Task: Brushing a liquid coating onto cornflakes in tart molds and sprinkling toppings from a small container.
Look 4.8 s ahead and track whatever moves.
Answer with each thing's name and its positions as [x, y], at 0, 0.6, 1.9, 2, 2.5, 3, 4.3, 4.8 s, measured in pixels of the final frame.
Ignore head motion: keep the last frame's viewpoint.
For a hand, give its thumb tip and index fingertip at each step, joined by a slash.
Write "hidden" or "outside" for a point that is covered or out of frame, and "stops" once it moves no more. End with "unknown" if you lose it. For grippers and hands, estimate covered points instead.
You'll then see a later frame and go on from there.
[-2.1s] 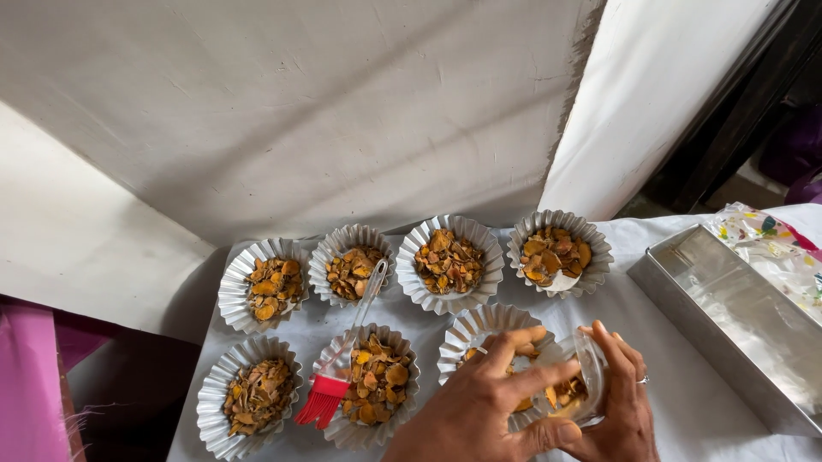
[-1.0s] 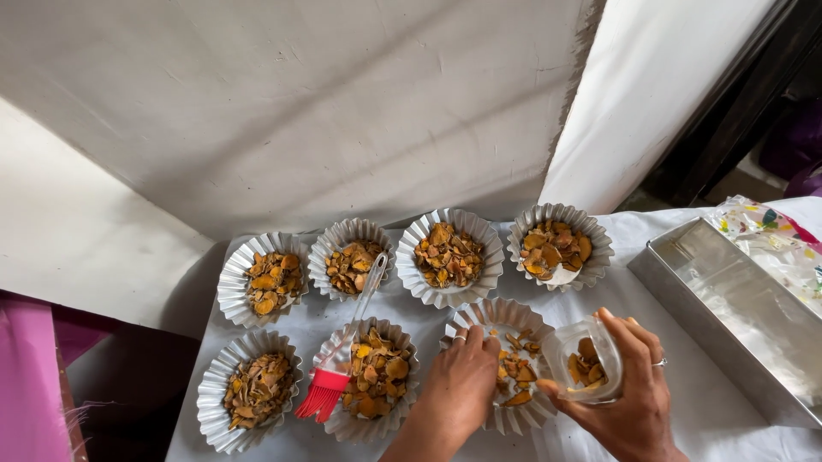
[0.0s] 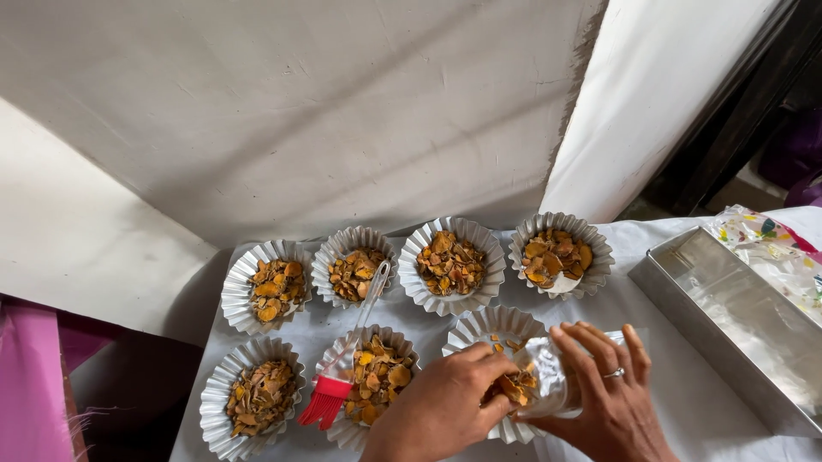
small clear plastic pouch: [565, 373] [568, 375] [608, 364] [608, 365] [605, 365] [582, 370] [568, 379] [551, 378]
left hand: [510, 397]/[520, 369] [536, 383]/[553, 340] [510, 410]/[521, 397] [511, 399]/[517, 383] [512, 403]/[501, 349] [503, 392]/[515, 389] [549, 384]/[560, 360] [499, 364]/[507, 358]
right hand: [515, 415]/[558, 334] [529, 401]/[578, 330] [565, 404]/[620, 318] [565, 404]/[620, 318] [561, 403]/[618, 319] [546, 410]/[601, 322] [526, 407]/[577, 334] [500, 411]/[525, 340]

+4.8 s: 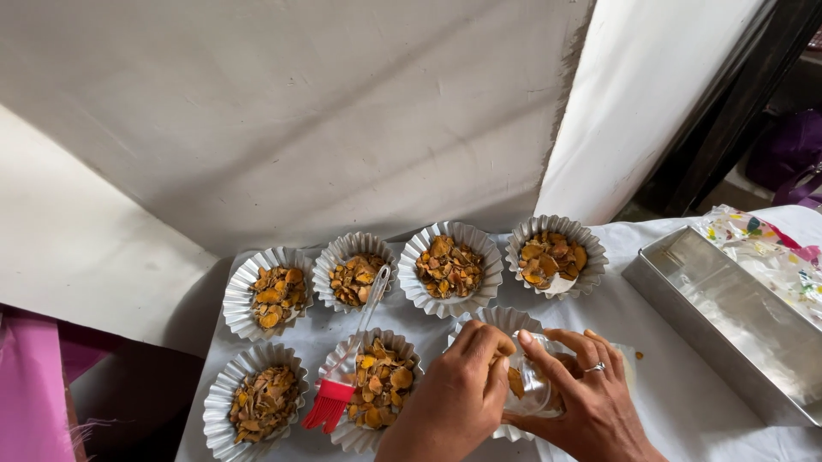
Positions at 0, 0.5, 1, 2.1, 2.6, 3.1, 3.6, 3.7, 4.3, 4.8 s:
small clear plastic pouch: [552, 377] [557, 379] [576, 373] [595, 371] [591, 375] [589, 378] [575, 392] [574, 393] [600, 371] [602, 371]
left hand: [502, 363]/[509, 358] [513, 354]/[500, 365] [510, 352]/[511, 337] [493, 391]/[520, 380] [522, 408]/[518, 375] [508, 393]/[522, 387] [548, 404]/[572, 380] [528, 408]/[576, 379] [487, 405]/[509, 385] [496, 402]/[510, 406]
right hand: [503, 412]/[527, 340] [500, 412]/[524, 343] [538, 417]/[593, 322] [557, 408]/[607, 323] [555, 410]/[605, 325] [554, 411]/[605, 330] [537, 421]/[582, 342] [535, 425]/[581, 342] [561, 405]/[616, 325] [562, 404]/[617, 323]

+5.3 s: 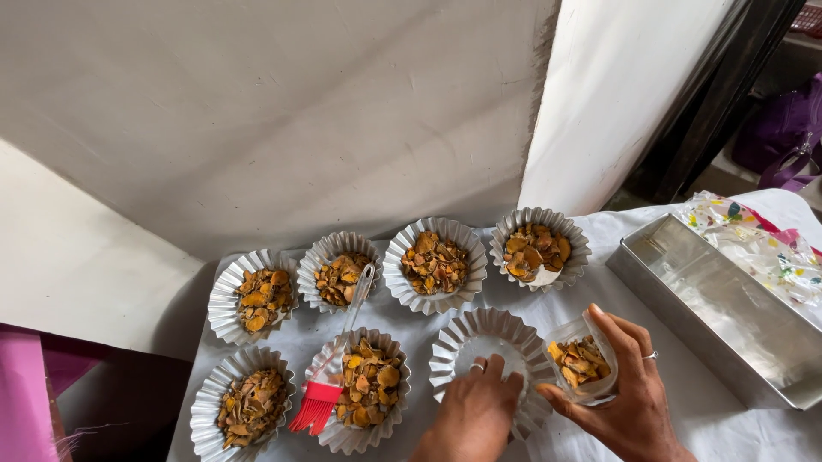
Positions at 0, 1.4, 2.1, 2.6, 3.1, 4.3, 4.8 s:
small clear plastic pouch: [581, 361] [564, 389] [556, 391] [564, 399] [563, 404] [678, 427] [733, 440]
left hand: [494, 410]/[508, 389] [551, 386]/[555, 363] [574, 445]/[549, 398] [543, 436]/[556, 415] [550, 442]/[554, 429] [527, 397]/[511, 337] unknown
right hand: [547, 393]/[596, 314] [523, 416]/[569, 337] [533, 409]/[569, 338] [580, 438]/[567, 338] [585, 388]/[553, 388] [677, 416]/[646, 408] [450, 431]/[453, 410]

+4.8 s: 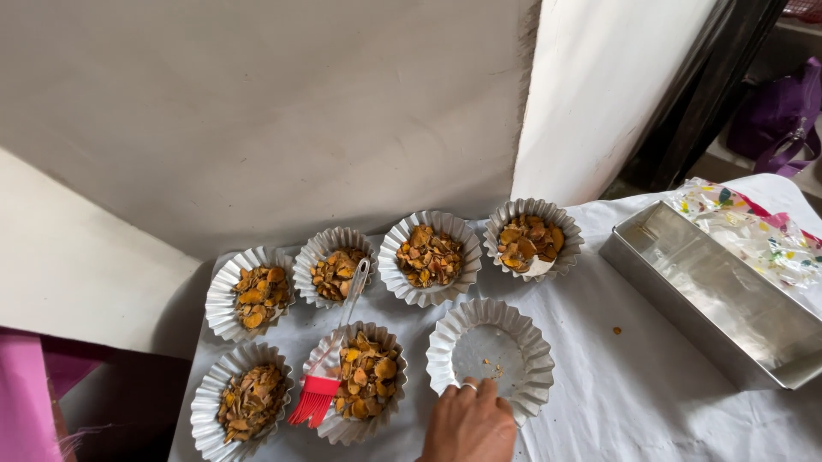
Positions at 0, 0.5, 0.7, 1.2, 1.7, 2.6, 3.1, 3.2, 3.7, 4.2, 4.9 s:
small clear plastic pouch: [732, 430] [766, 436] [779, 435] [779, 435] [779, 435] [779, 435] hidden hidden hidden hidden hidden
large fluted metal tart mold: [497, 361] [502, 361] [504, 360] [583, 356] [584, 350] stops
fluted tart mold with orange flakes: [355, 382] [355, 382] [355, 382] [355, 382] [357, 383] [463, 367] stops
red silicone brush with clear handle: [330, 354] [330, 354] [330, 354] [330, 354] [330, 354] [330, 354] [330, 354] [330, 354] [446, 313] [394, 335] [425, 401]
right hand: [451, 426]/[454, 405] [642, 449]/[637, 429] [685, 440]/[694, 429] [655, 431]/[660, 420] [573, 441]/[572, 412] [582, 426]/[573, 408] [590, 420]/[586, 393] [589, 419]/[583, 391] [554, 402]/[544, 371] [490, 358]/[491, 354] [491, 362]/[475, 343]

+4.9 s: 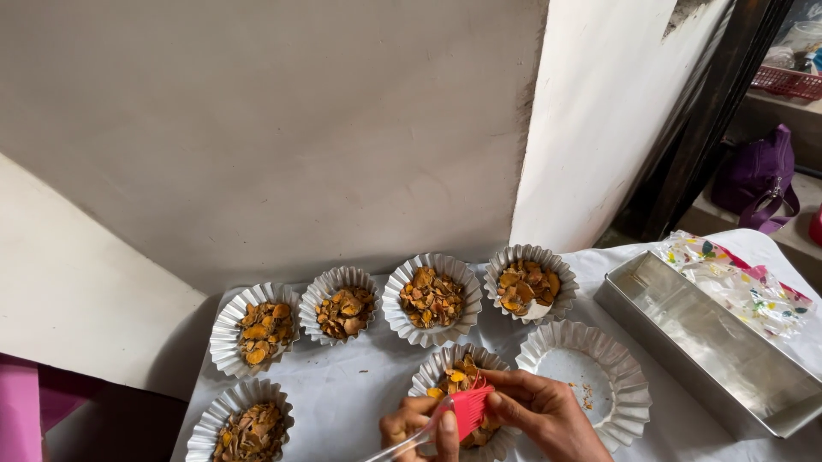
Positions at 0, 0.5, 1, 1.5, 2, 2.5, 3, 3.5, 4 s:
red silicone brush with clear handle: [428, 435] [440, 429] [405, 422] [371, 436] [389, 433] [379, 432] [368, 439] [385, 441] [374, 435]
left hand: [446, 416]/[426, 420] [454, 416]/[443, 412] [433, 395]/[421, 394] [415, 390]/[403, 391] [433, 399]/[423, 397] [423, 392]/[410, 390] [424, 392]/[410, 389] [440, 403]/[431, 399] [428, 395]/[416, 391]
right hand: [492, 397]/[475, 378] [490, 403]/[477, 379] [563, 387]/[560, 371] [475, 369]/[482, 373] [508, 397]/[508, 405] [494, 372]/[497, 370] [480, 371]/[484, 374] [482, 398]/[485, 368] [531, 407]/[525, 395]

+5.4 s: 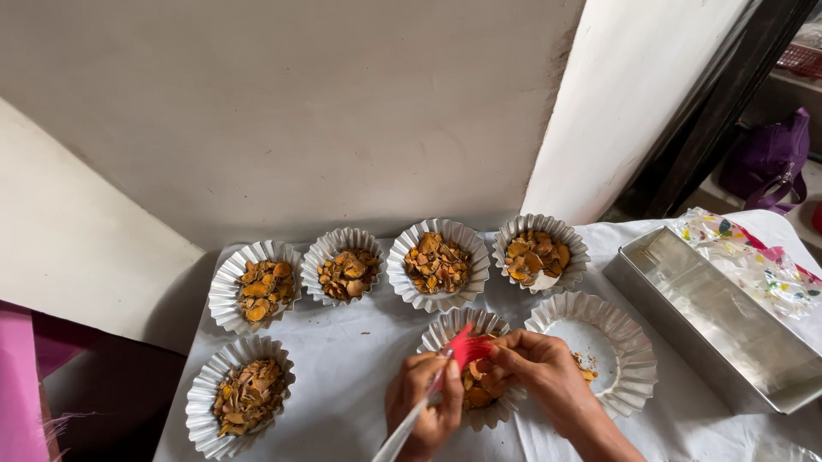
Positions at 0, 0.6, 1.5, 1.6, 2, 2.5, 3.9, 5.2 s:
red silicone brush with clear handle: [428, 398] [408, 395] [436, 406] [460, 406] [416, 397] [411, 397] [394, 380] [388, 380]
left hand: [456, 370]/[442, 362] [441, 359]/[428, 351] [458, 387]/[444, 381] [474, 391]/[462, 384] [445, 362]/[430, 355] [441, 359]/[426, 353] [430, 354]/[421, 344] [430, 354]/[428, 350]
right hand: [494, 350]/[491, 360] [488, 368]/[487, 356] [502, 350]/[497, 357] [507, 350]/[501, 358] [554, 352]/[552, 332] [479, 358]/[481, 355] [499, 362]/[495, 341] [518, 359]/[510, 358]

